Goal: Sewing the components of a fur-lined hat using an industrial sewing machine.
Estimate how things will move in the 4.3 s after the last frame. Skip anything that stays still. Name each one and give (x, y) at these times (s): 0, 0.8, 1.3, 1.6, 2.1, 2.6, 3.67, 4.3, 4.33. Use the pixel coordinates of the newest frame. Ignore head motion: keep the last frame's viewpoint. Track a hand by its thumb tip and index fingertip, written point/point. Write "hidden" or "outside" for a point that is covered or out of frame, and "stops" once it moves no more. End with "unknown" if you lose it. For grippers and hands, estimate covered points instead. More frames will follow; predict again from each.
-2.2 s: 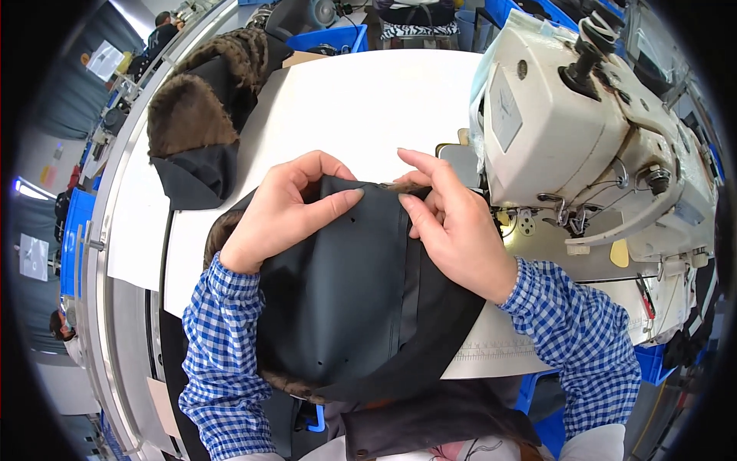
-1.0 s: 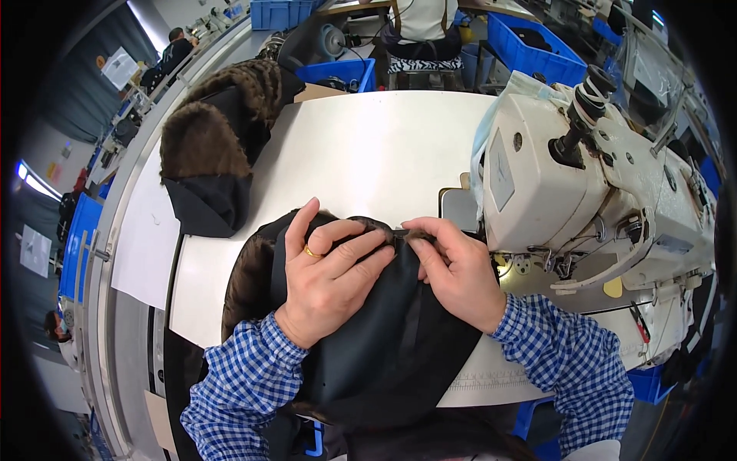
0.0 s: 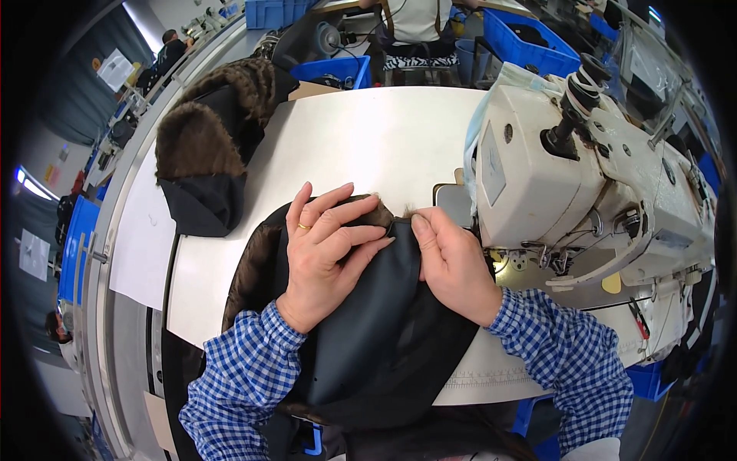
left hand: (380, 243)/(381, 233) (350, 210)/(362, 199) (358, 234)/(338, 209) (364, 251)/(360, 242) (369, 228)/(371, 209) (366, 222)/(364, 226) (370, 229)/(369, 236) (361, 241)/(372, 233) (361, 241)/(372, 232)
right hand: (416, 222)/(414, 225) (406, 230)/(403, 215) (394, 258)/(392, 247) (397, 239)/(389, 239) (388, 249)/(389, 250) (391, 257)/(391, 252) stops

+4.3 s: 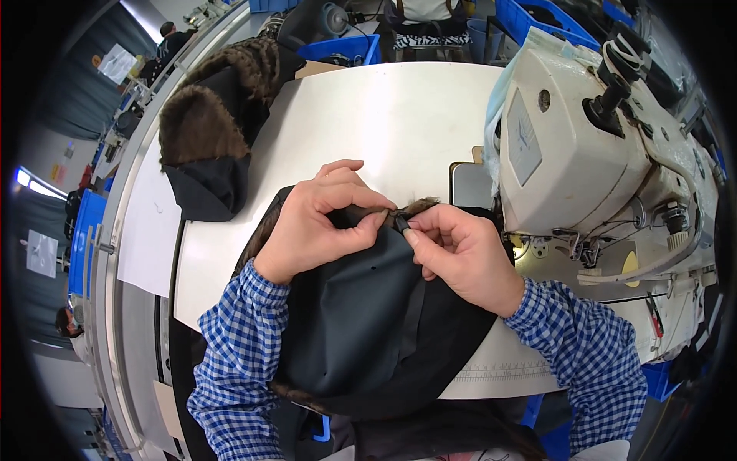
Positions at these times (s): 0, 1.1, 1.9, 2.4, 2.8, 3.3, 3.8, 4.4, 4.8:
dark fur-lined hat with blue-grey panel: (366, 303) (363, 298) (362, 295) (361, 298) (361, 298) (355, 288) (344, 274) (348, 276) (351, 279)
left hand: (376, 221)/(387, 211) (381, 225)/(410, 194) (382, 215)/(386, 162) (381, 209)/(391, 176) (368, 193)/(377, 181) (227, 165)/(230, 150) (349, 382)/(336, 375) (348, 390)/(314, 376) (361, 459)/(336, 455)
right hand: (408, 238)/(405, 235) (407, 226)/(405, 230) (405, 225)/(402, 228) (405, 225)/(400, 226) (410, 221)/(402, 225) (448, 409)/(446, 359) (465, 332)/(476, 321) (459, 353)/(468, 333) (426, 373)/(417, 355)

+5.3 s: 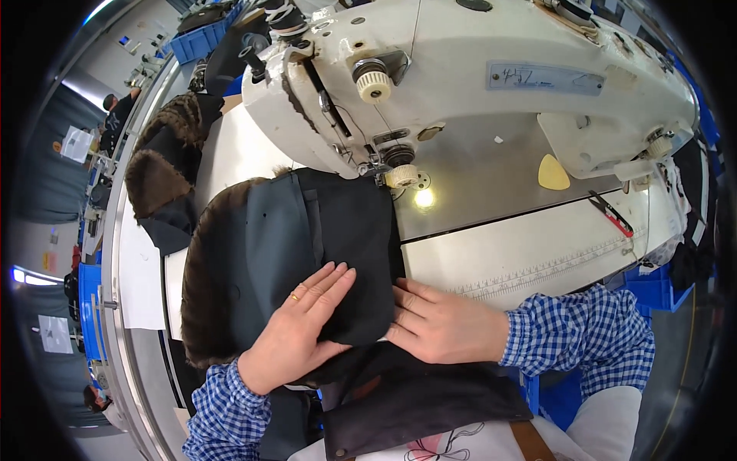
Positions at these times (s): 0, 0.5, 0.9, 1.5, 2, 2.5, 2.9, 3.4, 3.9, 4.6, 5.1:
dark fur-lined hat with blue-grey panel: (294, 267) (278, 236) (295, 243) (291, 255) (291, 260) (290, 252) (286, 249) (266, 247) (263, 235) (284, 255) (283, 253)
left hand: (347, 344)/(355, 274) (272, 267)/(282, 234) (320, 310)/(345, 276) (360, 315)/(382, 266) (366, 323)/(384, 273) (368, 320)/(394, 268) (365, 325)/(387, 273) (360, 291)/(379, 246) (346, 274)/(370, 232) (366, 292)/(384, 248) (370, 291)/(385, 249)
right hand: (406, 338)/(388, 321) (347, 339)/(329, 314) (412, 343)/(398, 325) (420, 361)/(416, 345) (419, 353)/(405, 332) (430, 347)/(412, 326) (418, 361)/(398, 342) (408, 336)/(390, 317) (403, 318)/(392, 309) (412, 330)/(402, 311) (413, 330)/(407, 313)

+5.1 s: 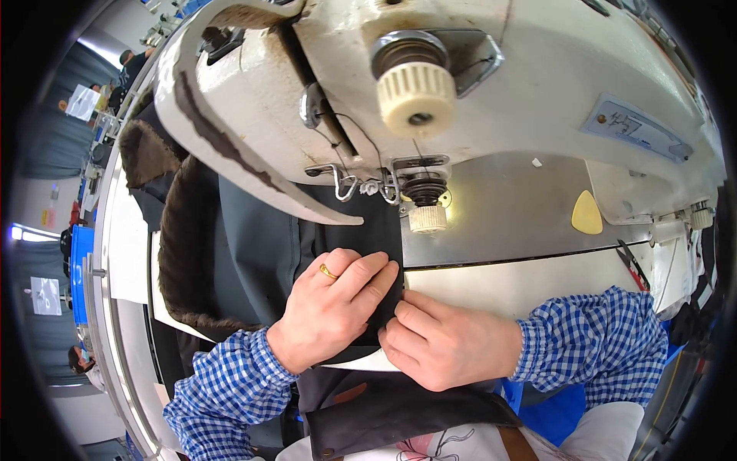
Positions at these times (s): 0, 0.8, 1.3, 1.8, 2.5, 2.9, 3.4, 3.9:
dark fur-lined hat with blue-grey panel: (276, 254) (266, 216) (284, 244) (277, 256) (271, 216) (261, 207) (274, 212) (287, 278)
left hand: (368, 306)/(391, 264) (378, 258)/(393, 234) (365, 290)/(388, 251) (367, 290)/(393, 264) (368, 265)/(385, 234) (362, 232)/(380, 209) (315, 249)/(334, 230) (345, 243)/(355, 215)
right hand: (409, 354)/(405, 336) (412, 327)/(398, 322) (414, 347)/(405, 325) (417, 348)/(406, 324) (415, 323)/(391, 299) (396, 312)/(374, 301) (404, 321)/(405, 305) (403, 328)/(411, 312)

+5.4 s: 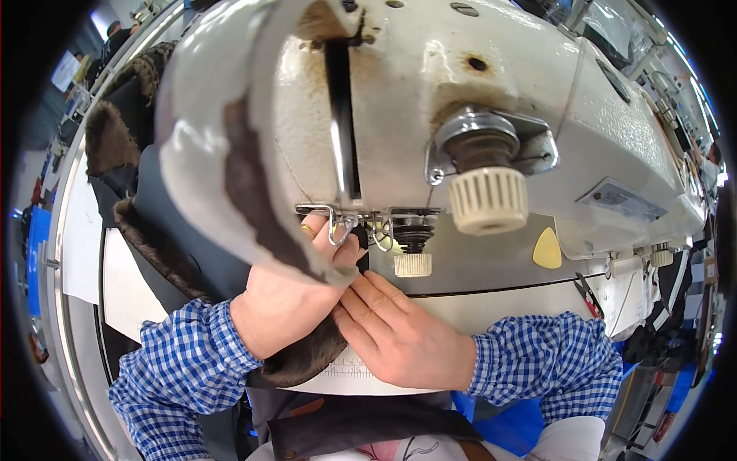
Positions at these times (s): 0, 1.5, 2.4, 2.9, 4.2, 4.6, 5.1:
dark fur-lined hat with blue-grey panel: (230, 271) (266, 291) (257, 291) (255, 280) (254, 283) (250, 278) (232, 295)
left hand: (335, 276)/(348, 247) (329, 360)/(339, 307) (305, 352)/(320, 332) (321, 316)/(329, 295) (321, 321)/(351, 288) (312, 324)/(353, 278) (314, 304)/(349, 266)
right hand: (367, 346)/(345, 306) (342, 398)/(324, 381) (345, 392)/(324, 369) (366, 349)/(360, 324) (376, 374)/(358, 344) (372, 364)/(349, 331) (371, 348)/(352, 313)

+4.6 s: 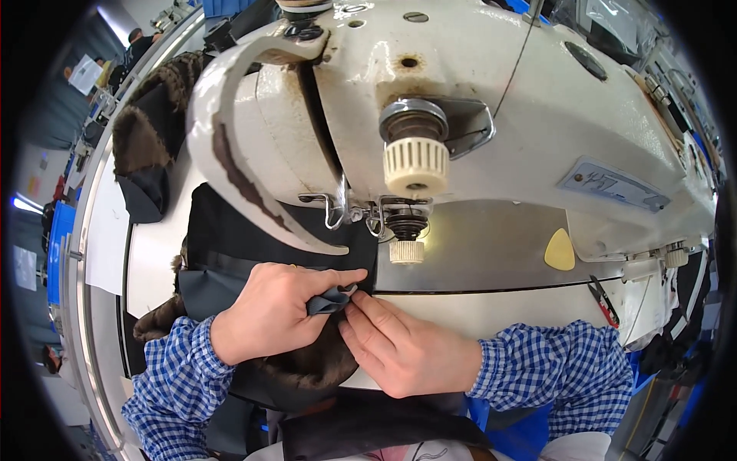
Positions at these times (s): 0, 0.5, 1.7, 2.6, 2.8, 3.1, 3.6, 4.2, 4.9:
dark fur-lined hat with blue-grey panel: (265, 267) (247, 282) (236, 260) (252, 271) (252, 272) (262, 267) (262, 266) (253, 269) (248, 266)
yellow triangular tailor's chalk: (558, 250) (558, 250) (558, 250) (558, 250) (558, 251) (557, 252) (556, 254) (536, 251) (527, 263)
left hand: (320, 313)/(361, 272) (324, 295)/(358, 260) (334, 272)/(342, 263) (321, 306)/(355, 261) (325, 300)/(349, 264) (332, 298)/(354, 263) (329, 319)/(351, 282) (319, 319)/(345, 281) (314, 310)/(337, 277)
right hand: (376, 357)/(355, 323) (375, 341)/(359, 306) (366, 357)/(357, 322) (404, 315)/(387, 290) (510, 226)/(512, 207) (542, 213)/(546, 197) (551, 269)/(570, 224) (537, 270)/(551, 226) (521, 280)/(535, 239)

